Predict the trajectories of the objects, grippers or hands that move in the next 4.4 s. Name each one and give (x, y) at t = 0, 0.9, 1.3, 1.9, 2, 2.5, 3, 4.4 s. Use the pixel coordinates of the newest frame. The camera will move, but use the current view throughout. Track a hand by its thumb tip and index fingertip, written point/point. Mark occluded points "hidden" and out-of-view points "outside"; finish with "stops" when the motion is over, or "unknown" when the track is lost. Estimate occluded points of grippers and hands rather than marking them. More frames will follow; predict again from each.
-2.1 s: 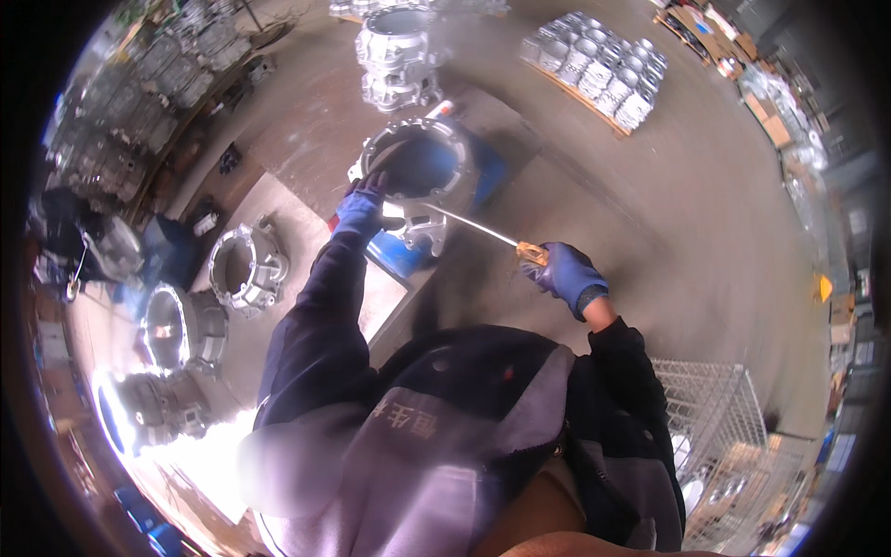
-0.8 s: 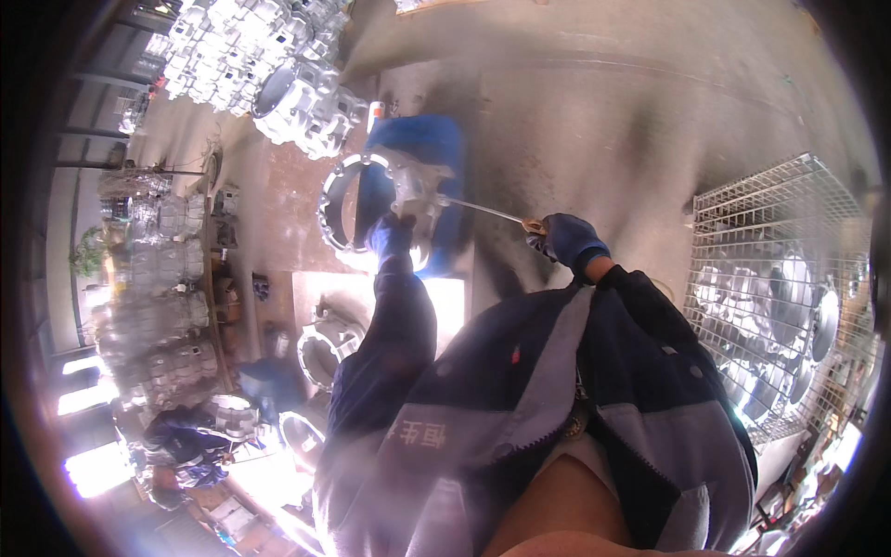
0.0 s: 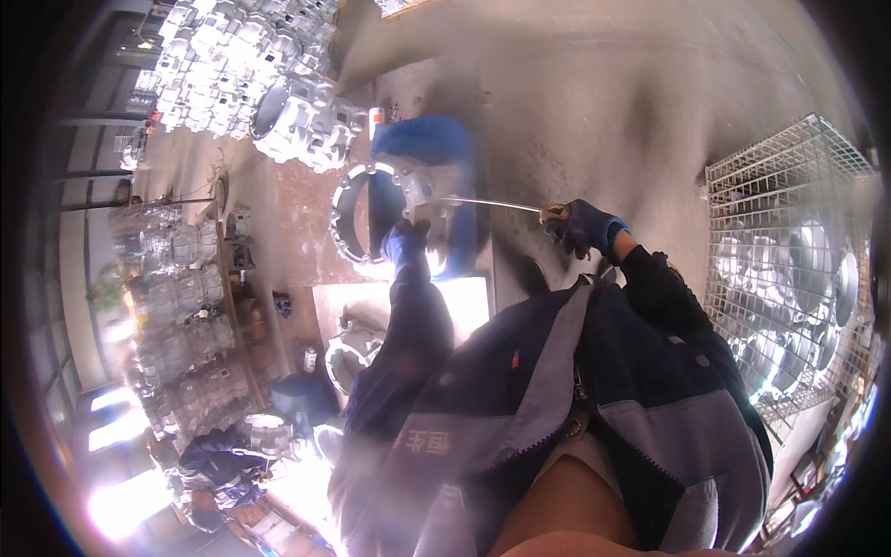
long metal file with orange handle: (507, 205) (486, 201) (531, 188) (515, 208) (515, 206) (517, 201) (420, 241) hidden
left hand: (427, 223)/(412, 229) (432, 214)/(420, 219) (429, 188)/(430, 185) (421, 234)/(410, 242) (423, 233)/(409, 241) (417, 226)/(409, 224) (398, 322)/(396, 318) (627, 168)/(628, 153)
right hand: (548, 226)/(542, 224) (527, 228)/(541, 219) (578, 229)/(571, 218) (565, 237)/(553, 227) (565, 236)/(552, 228) (565, 219)/(558, 212) (435, 241)/(451, 226) (597, 231)/(599, 234)

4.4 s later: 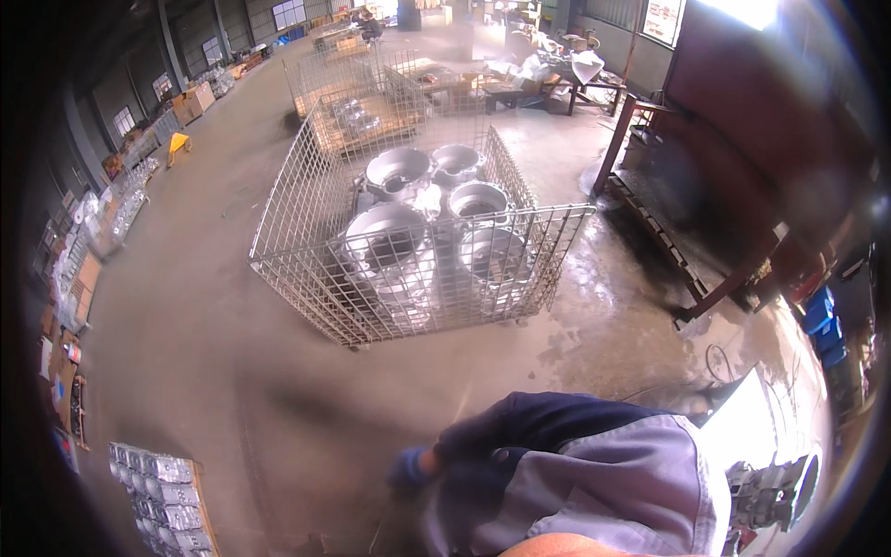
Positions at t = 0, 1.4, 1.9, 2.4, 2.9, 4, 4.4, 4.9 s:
long metal file with orange handle: hidden (420, 542) (395, 543) outside (370, 546) outside outside outside
left hand: (347, 465)/(334, 462) outside outside outside outside outside outside outside
right hand: (405, 493)/(408, 487) (436, 516)/(433, 521) (411, 513)/(407, 513) (380, 550)/(373, 545) (380, 513)/(376, 514) outside outside outside

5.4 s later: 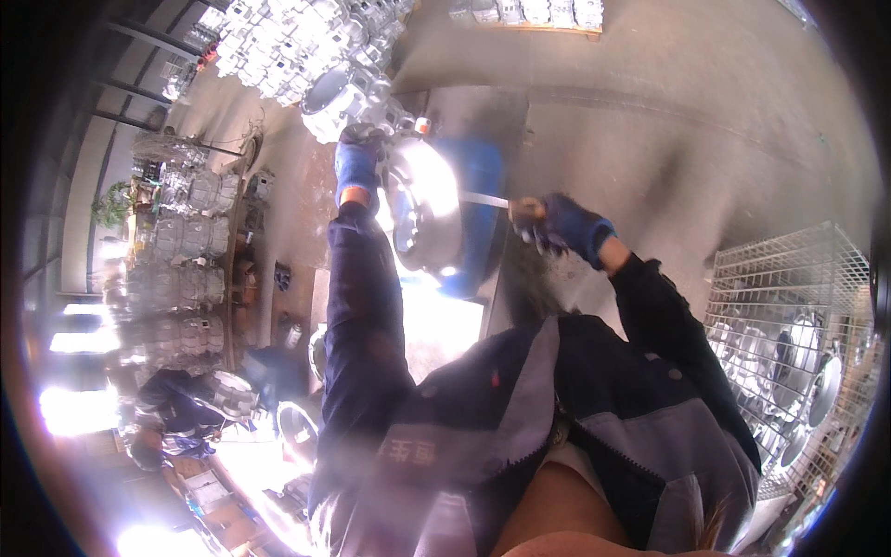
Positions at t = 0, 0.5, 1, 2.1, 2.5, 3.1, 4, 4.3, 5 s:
long metal file with orange handle: (490, 201) (511, 255) (498, 250) (479, 231) (484, 205) (478, 190) (466, 180) (461, 161) (475, 155)
left hand: (381, 138)/(372, 127) (380, 134)/(373, 124) (382, 122)/(375, 119) (387, 123)/(380, 116) (385, 125)/(380, 118) (390, 120)/(387, 118) (391, 126)/(382, 117) (389, 121)/(380, 117) (378, 123)/(379, 118)
right hand: (522, 225)/(517, 227) (541, 273)/(541, 264) (541, 308)/(534, 288) (517, 267)/(520, 263) (519, 247)/(514, 228) (517, 246)/(503, 222) (509, 223)/(502, 208) (507, 204)/(497, 188) (508, 190)/(507, 182)

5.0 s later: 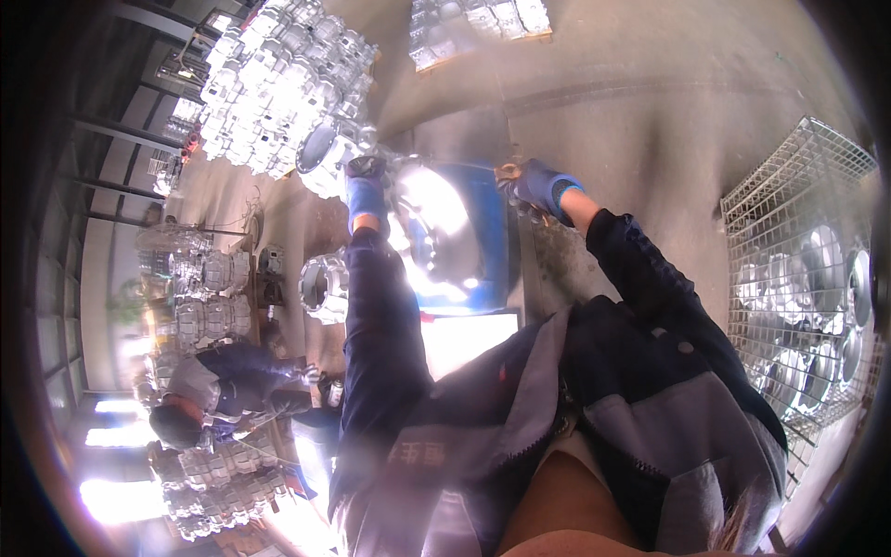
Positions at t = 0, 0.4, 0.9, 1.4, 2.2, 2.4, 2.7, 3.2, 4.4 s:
long metal file with orange handle: (471, 166) (478, 161) (474, 168) (488, 172) (494, 178) (489, 184) (491, 188) (508, 209) (517, 225)
right hand: (509, 188)/(506, 184) (513, 201)/(496, 182) (506, 191)/(501, 192) (510, 197)/(511, 203) (511, 204)/(510, 211) (517, 199)/(514, 203) (510, 202)/(511, 212) (527, 217)/(532, 222) (540, 233)/(542, 232)

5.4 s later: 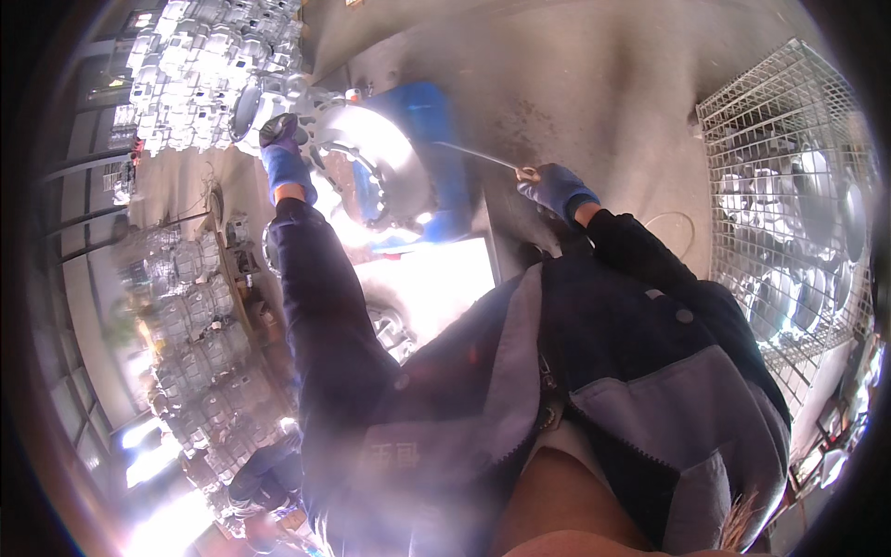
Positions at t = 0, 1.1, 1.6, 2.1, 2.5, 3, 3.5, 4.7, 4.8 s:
long metal file with orange handle: (490, 159) (497, 227) (487, 216) (452, 204) (456, 187) (426, 176) (418, 136) (407, 133) (411, 129)
left hand: (294, 115)/(287, 113) (295, 113)/(288, 110) (294, 111)/(289, 110) (302, 117)/(292, 115) (300, 119)/(292, 114) (307, 116)/(297, 114) (307, 109)/(300, 109) stops
right hand: (518, 199)/(515, 188) (561, 254)/(546, 231) (561, 241)/(546, 227) (537, 234)/(520, 215) (521, 214)/(519, 207) (494, 195)/(503, 197) (480, 163)/(470, 151) (459, 161)/(464, 155) (463, 158)/(458, 146)

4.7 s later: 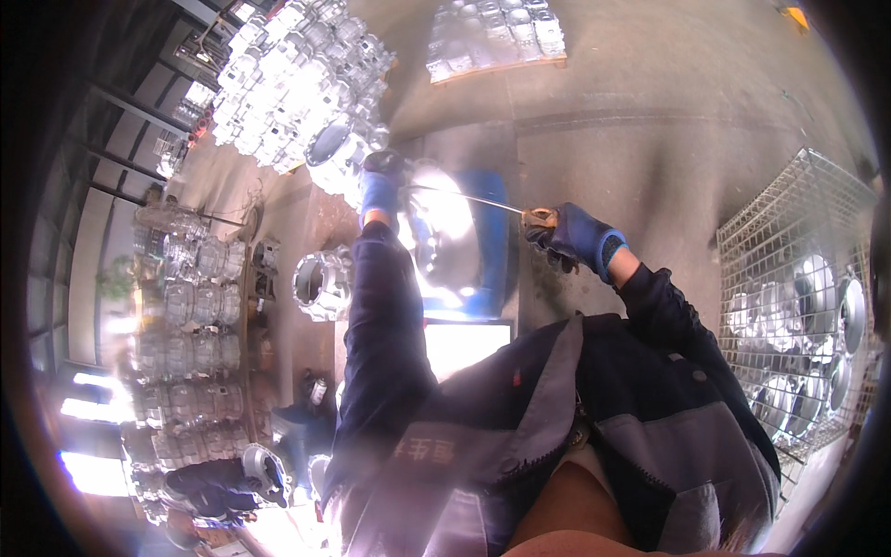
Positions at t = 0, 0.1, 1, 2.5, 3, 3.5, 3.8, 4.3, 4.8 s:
long metal file with orange handle: (490, 202) (494, 200) (484, 177) (494, 182) (511, 189) (501, 210) (516, 194) (506, 199) (530, 240)
left hand: (403, 164)/(395, 154) (402, 162)/(394, 154) (394, 156)/(388, 153) (394, 169)/(387, 163) (392, 168)/(386, 164) (390, 170)/(386, 167) (392, 170)/(386, 166) (390, 170)/(384, 165) (382, 173)/(375, 171)
right hand: (527, 235)/(529, 233) (530, 233)/(525, 225) (520, 205)/(506, 197) (515, 203)/(515, 211) (534, 213)/(532, 221) (522, 229)/(518, 229) (532, 219)/(531, 226) (529, 223)/(527, 227) (557, 253)/(554, 248)

